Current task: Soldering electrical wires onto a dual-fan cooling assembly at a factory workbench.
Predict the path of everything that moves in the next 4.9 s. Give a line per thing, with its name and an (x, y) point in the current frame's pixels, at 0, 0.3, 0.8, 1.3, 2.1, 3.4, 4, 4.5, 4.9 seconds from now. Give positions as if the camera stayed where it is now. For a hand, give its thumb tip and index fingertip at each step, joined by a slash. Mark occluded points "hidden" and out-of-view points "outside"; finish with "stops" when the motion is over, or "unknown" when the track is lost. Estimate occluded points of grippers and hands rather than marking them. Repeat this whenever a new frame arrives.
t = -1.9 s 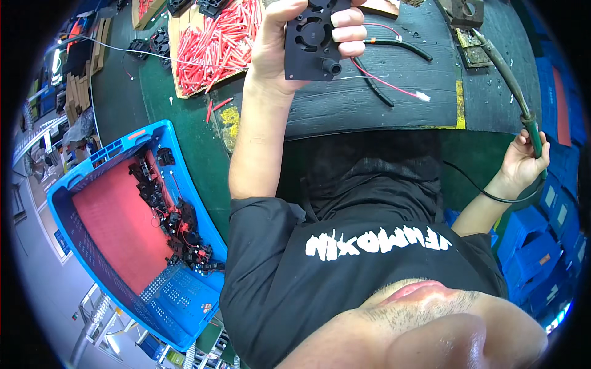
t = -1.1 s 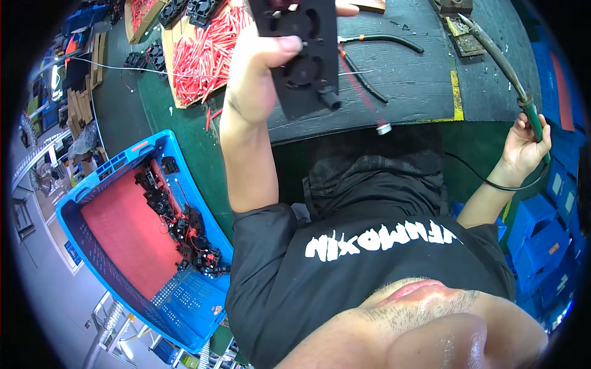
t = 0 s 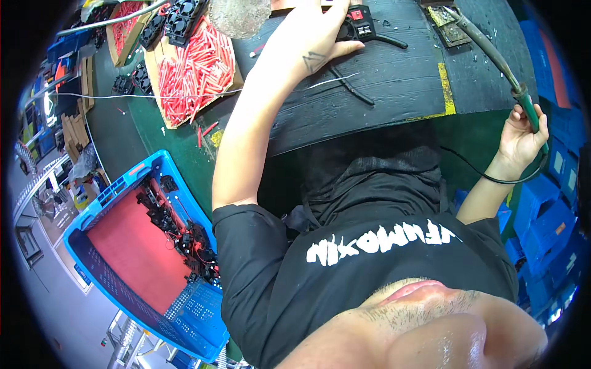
black dual-fan cooling assembly: (340, 28) (343, 21) (319, 37) stops
green-handled soldering iron: (514, 81) (512, 79) (501, 75) (482, 67) (464, 68) (458, 64) (457, 65) (456, 70) (470, 74)
silver solder wire: (185, 97) (185, 97) (185, 97) (213, 93) (228, 89) (229, 91) (227, 93) (225, 94) (233, 91)
left hand: (356, 36)/outside (354, 36)/outside (329, 46)/(318, 14) (331, 62)/(327, 53) (323, 52)/(317, 52) (325, 56)/(320, 55) (321, 55)/(316, 53) (321, 55)/(316, 53) (340, 54)/(336, 50)
right hand: (544, 119)/(533, 104) (543, 116)/(533, 101) (542, 114)/(529, 96) (535, 103)/(516, 84) (518, 93)/(499, 80) (511, 86)/(490, 73) (511, 89)/(490, 76) (514, 106)/(496, 88) (523, 109)/(507, 92)

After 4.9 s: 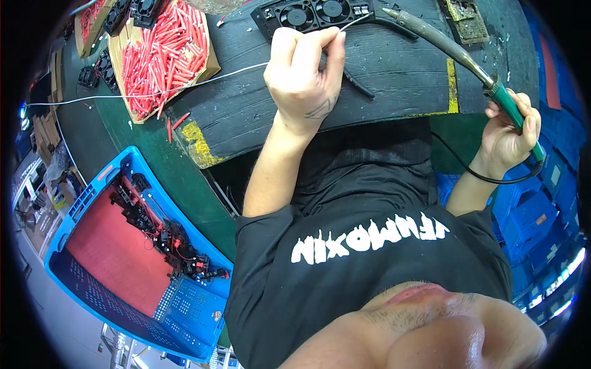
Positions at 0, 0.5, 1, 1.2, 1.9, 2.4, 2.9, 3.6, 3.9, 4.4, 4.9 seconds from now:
green-handled soldering iron: (480, 74) (471, 70) (469, 67) (469, 66) (470, 65) (470, 64) (472, 63) stops
silver solder wire: (203, 82) (202, 83) (202, 83) (202, 83) (169, 116) (103, 192) (106, 149) (117, 113) stops
left hand: (337, 35)/(333, 30) (334, 34)/(330, 33) (333, 32)/(330, 32) (335, 33)/(332, 34) (271, 110)/(266, 108) (135, 242)/(142, 242) (154, 176)/(153, 178) (158, 180)/(133, 171) (157, 182)/(137, 172) (158, 176)/(140, 165) (162, 170)/(144, 158)
right hand: (531, 121)/(517, 102) (525, 114)/(510, 96) (524, 109)/(507, 90) (524, 107)/(506, 89) (524, 106)/(506, 88) (524, 106)/(506, 85) (526, 106)/(507, 89) (528, 108)/(510, 89) (531, 111)/(513, 92) (527, 109)/(511, 90) (531, 107)/(514, 87)

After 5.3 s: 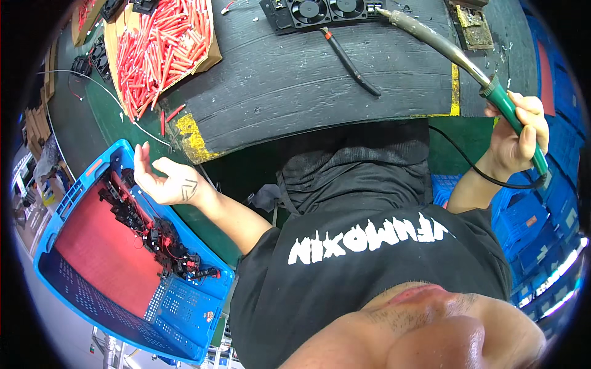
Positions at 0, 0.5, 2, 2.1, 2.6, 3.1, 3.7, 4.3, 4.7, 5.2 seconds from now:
green-handled soldering iron: (478, 75) (483, 73) (479, 74) (479, 74) (482, 72) (479, 71) (472, 63) (482, 74) (480, 74) (476, 71)
silver solder wire: (112, 96) (112, 96) (112, 96) (112, 96) (112, 96) (112, 96) (112, 96) (211, 46) (224, 41) (224, 43)
left hand: (156, 162)/(138, 149) (157, 163)/(139, 151) (156, 163)/(144, 148) (157, 163)/(146, 147) (167, 168)/(158, 147) (169, 172)/(164, 166) (179, 151)/(169, 141) (355, 44)/(359, 19) (354, 45)/(355, 24) (352, 44)/(353, 25)
right hand: (530, 132)/(518, 108) (534, 132)/(523, 110) (529, 121)/(515, 99) (529, 120)/(514, 100) (532, 120)/(517, 98) (530, 116)/(516, 98) (527, 113)/(509, 92) (532, 119)/(517, 99) (531, 117)/(516, 98) (525, 110)/(510, 93)

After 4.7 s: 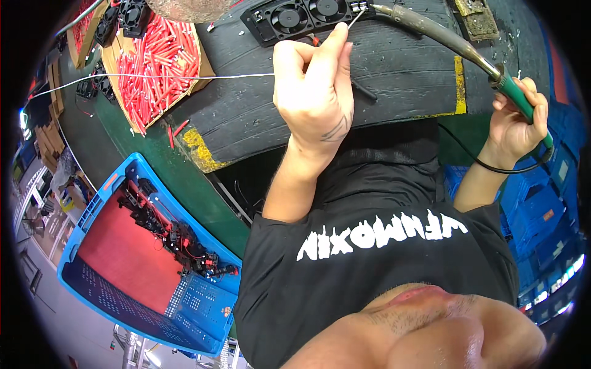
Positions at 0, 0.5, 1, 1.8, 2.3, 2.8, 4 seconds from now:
green-handled soldering iron: (486, 66) (481, 64) (481, 64) (489, 66) (484, 63) (484, 62) (504, 56)
silver solder wire: (199, 77) (200, 78) (196, 82) (169, 105) (176, 106) hidden (180, 108)
left hand: (344, 48)/(340, 27) (342, 47)/(338, 28) (336, 54)/(331, 34) (269, 109)/(262, 101) (272, 105)/(266, 96) unknown

